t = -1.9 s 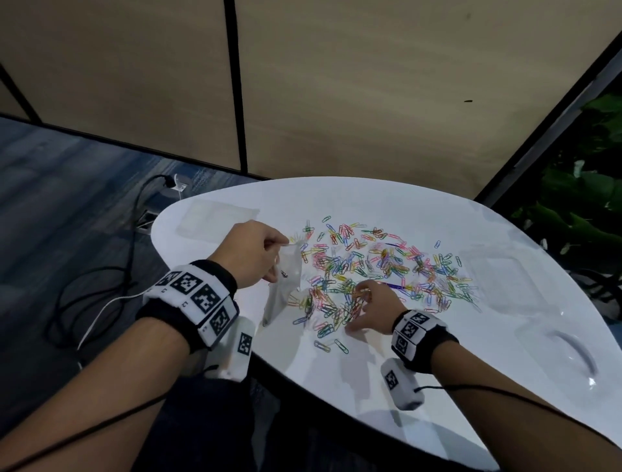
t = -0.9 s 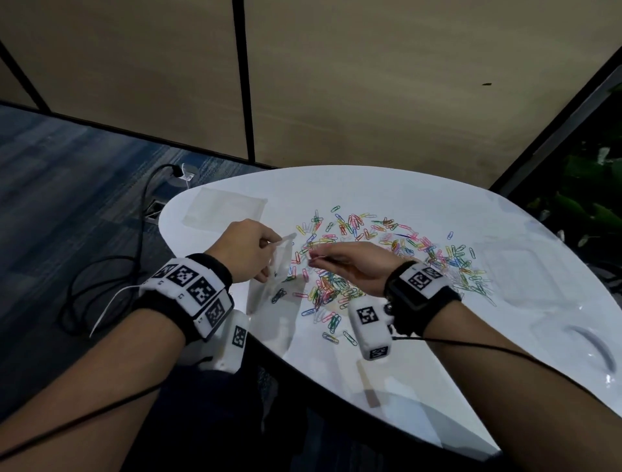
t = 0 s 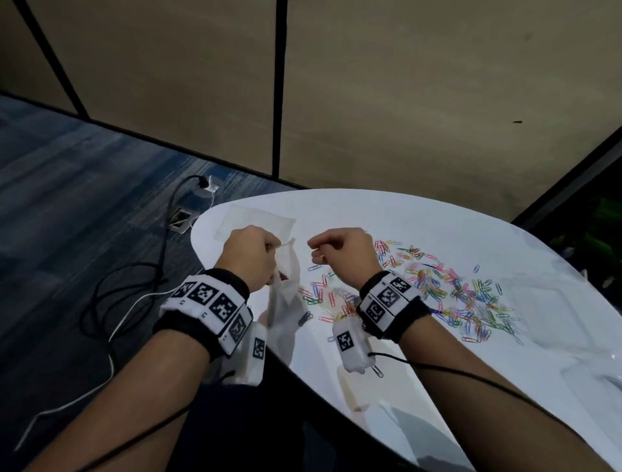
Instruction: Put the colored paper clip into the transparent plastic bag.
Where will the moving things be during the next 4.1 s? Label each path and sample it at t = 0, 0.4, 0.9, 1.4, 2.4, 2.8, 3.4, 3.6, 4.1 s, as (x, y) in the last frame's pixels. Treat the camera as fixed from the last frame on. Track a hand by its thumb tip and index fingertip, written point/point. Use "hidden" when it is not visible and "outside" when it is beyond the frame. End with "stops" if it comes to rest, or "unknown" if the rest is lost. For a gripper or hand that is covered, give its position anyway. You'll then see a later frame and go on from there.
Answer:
transparent plastic bag: (285, 285) (275, 279) (281, 282) (293, 297) (290, 286) (298, 288) (315, 304) (322, 307) (329, 308)
left hand: (266, 245)/(278, 242) (261, 245)/(272, 242) (271, 254)/(282, 250) (295, 256)/(304, 260) (275, 254)/(288, 255) (289, 255)/(301, 256) (315, 263)/(323, 268) (326, 264)/(333, 279) (329, 262)/(338, 270)
right hand: (327, 251)/(311, 247) (292, 303)/(295, 289) (349, 311)/(348, 320) (308, 272)/(302, 268) (331, 340)/(322, 310) (370, 315)/(369, 321) (345, 267)/(338, 264) (334, 287)/(328, 279) (340, 284)/(328, 278)

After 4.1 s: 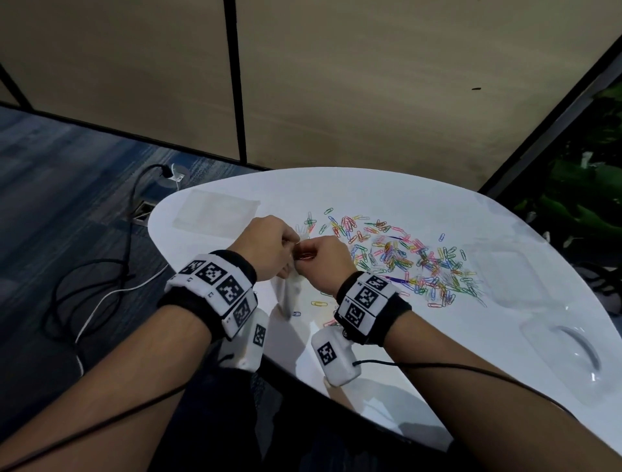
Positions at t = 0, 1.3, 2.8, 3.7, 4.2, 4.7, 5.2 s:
transparent plastic bag: (289, 285) (277, 284) (287, 277) (278, 275) (260, 271) (259, 274) (265, 273)
left hand: (285, 239)/(297, 247) (276, 240)/(290, 242) (277, 240)/(291, 246) (263, 241)/(278, 238) (243, 240)/(257, 234) (244, 240)/(260, 238) (250, 242)/(266, 239)
right hand: (299, 261)/(288, 256) (306, 268)/(288, 268) (324, 241)/(323, 236) (324, 329)/(354, 294) (323, 293)/(340, 274) (335, 274)/(325, 267) (331, 247)/(329, 240)

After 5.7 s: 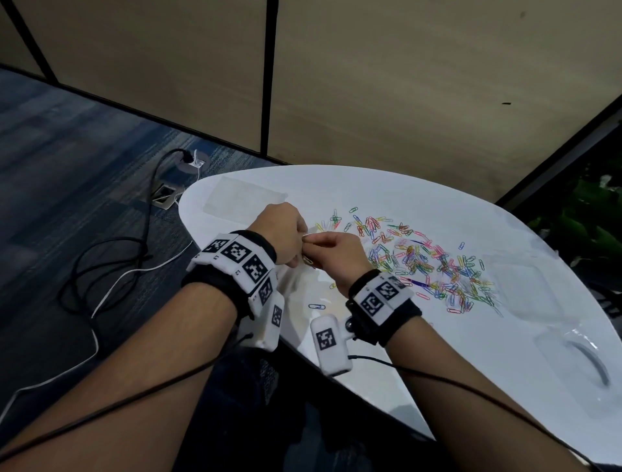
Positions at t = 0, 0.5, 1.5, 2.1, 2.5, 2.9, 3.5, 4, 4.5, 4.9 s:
transparent plastic bag: (294, 276) (296, 276) (296, 260) (303, 261) (295, 274) (307, 265) (302, 269) (315, 272) (362, 306) (358, 291)
bunch of colored paper clips: hidden hidden hidden hidden hidden hidden hidden (412, 268) (368, 282) hidden
left hand: (295, 239)/(306, 243) (296, 237)/(305, 246) (283, 231)/(297, 228) (293, 234)/(305, 234) (294, 237)/(306, 239) (295, 250)/(307, 240) (297, 250)/(307, 232) (309, 255)/(321, 241) (361, 259)/(366, 265) (355, 249)/(363, 252)
right hand: (302, 249)/(302, 245) (306, 253)/(298, 257) (349, 290)/(329, 260) (363, 245)/(363, 240) (312, 253)/(299, 248) (369, 337)/(405, 310) (380, 278)/(379, 271) (409, 274)/(408, 273) (370, 278)/(361, 274) (416, 289)/(413, 275)

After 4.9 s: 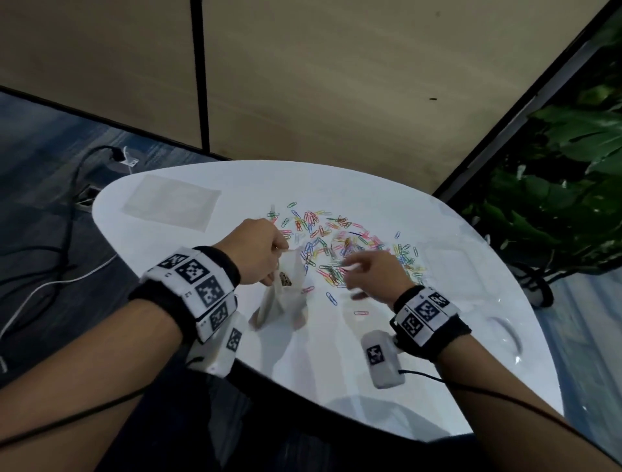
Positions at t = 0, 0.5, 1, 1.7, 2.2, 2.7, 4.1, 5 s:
transparent plastic bag: (281, 287) (261, 273) (260, 271) (257, 277) (253, 267) (257, 269) (267, 282) (265, 272)
left hand: (276, 244)/(287, 247) (255, 236)/(269, 236) (251, 233)/(266, 234) (253, 235)/(267, 242) (237, 232)/(255, 232) (241, 234)/(260, 230) (269, 243)/(280, 254) (254, 235)/(268, 233)
right hand: (344, 280)/(342, 266) (322, 296)/(334, 272) (331, 266)/(329, 272) (276, 240)/(273, 243) (283, 280)/(274, 256) (343, 289)/(333, 270) (279, 265)/(269, 256) (314, 314)/(306, 285)

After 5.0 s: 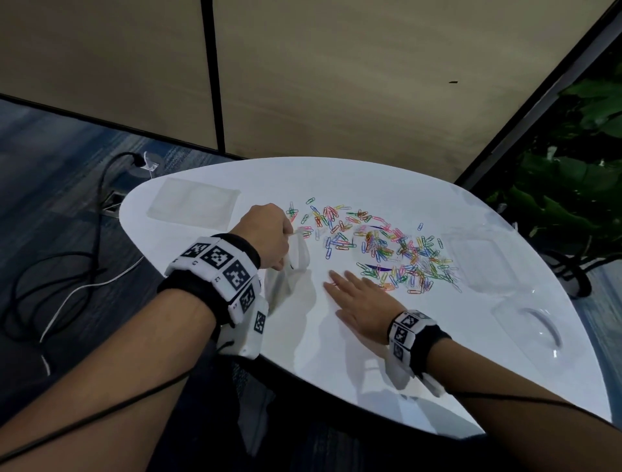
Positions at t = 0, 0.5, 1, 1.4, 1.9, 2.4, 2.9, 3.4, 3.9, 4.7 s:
transparent plastic bag: (289, 270) (297, 268) (301, 269) (306, 281) (303, 270) (299, 269) (302, 271) (315, 276) (317, 288) (312, 276)
bunch of colored paper clips: hidden hidden (390, 244) (324, 257) hidden hidden hidden hidden hidden hidden
left hand: (277, 233)/(290, 231) (287, 234)/(299, 232) (294, 236)/(306, 235) (306, 240)/(318, 238) (295, 236)/(308, 231) (289, 235)/(300, 231) (293, 237)/(304, 233) (312, 242)/(324, 241) (313, 247)/(327, 266) (302, 240)/(314, 239)
right hand: (339, 310)/(329, 281) (378, 287)/(374, 281) (392, 247)/(393, 244) (325, 249)/(318, 250) (385, 323)/(403, 290) (365, 265)/(381, 243) (376, 256)/(372, 259) (360, 230)/(355, 232) (335, 265)/(326, 275) (388, 278)/(392, 257)

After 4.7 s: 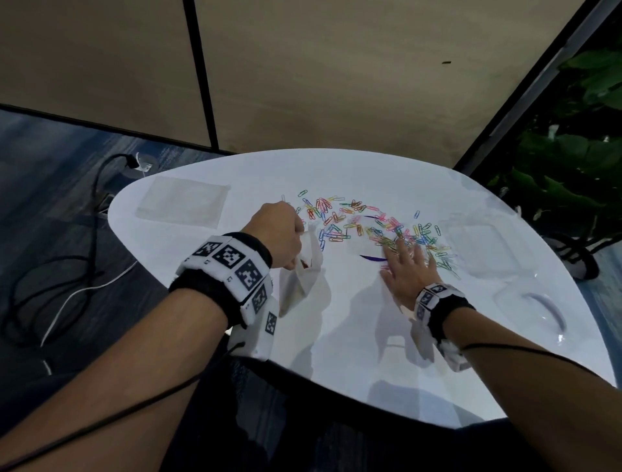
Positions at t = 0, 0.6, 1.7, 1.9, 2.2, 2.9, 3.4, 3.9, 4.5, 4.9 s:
transparent plastic bag: (301, 270) (320, 270) (360, 282) (351, 273) (335, 268) (320, 269) (331, 269) stops
left hand: (288, 233)/(302, 232) (313, 238)/(326, 237) (357, 244)/(367, 255) (340, 244)/(352, 248) (317, 240)/(337, 239) (305, 239)/(320, 244) (319, 240)/(328, 246) (316, 240)/(329, 246) (317, 243)/(330, 242) (327, 233)/(340, 231)
right hand: (384, 268)/(388, 246) (418, 266)/(422, 266) (384, 251)/(373, 247) (408, 288)/(412, 261) (386, 281)/(412, 257) (395, 252)/(395, 259) (357, 227)/(350, 230) (377, 278)/(365, 254) (412, 260)/(407, 257) (422, 244)/(420, 241)

